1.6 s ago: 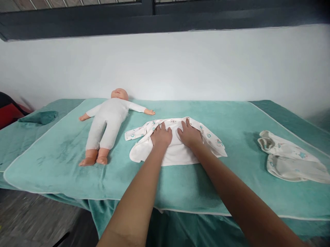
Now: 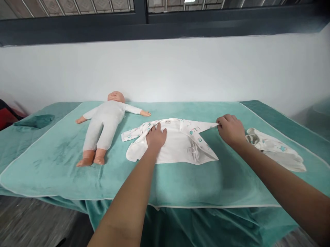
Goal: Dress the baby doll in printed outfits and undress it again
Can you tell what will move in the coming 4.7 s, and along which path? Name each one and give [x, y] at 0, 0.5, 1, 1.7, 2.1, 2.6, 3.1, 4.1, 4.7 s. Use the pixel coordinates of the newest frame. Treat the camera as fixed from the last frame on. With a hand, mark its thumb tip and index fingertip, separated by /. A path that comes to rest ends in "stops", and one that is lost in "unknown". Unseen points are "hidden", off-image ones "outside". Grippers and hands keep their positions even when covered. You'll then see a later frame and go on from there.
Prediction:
white printed baby shirt: [173, 142] [173, 143] [173, 143] [173, 143] [169, 145] [171, 145] [164, 145] [164, 144] [167, 145]
right hand: [220, 126]/[217, 125] [220, 124]/[218, 125] [219, 124]/[218, 119] [181, 130]/[182, 123] [168, 130]/[170, 125] [171, 129]/[173, 124] [174, 130]/[173, 126] [174, 129]/[172, 125] [171, 130]/[173, 124]

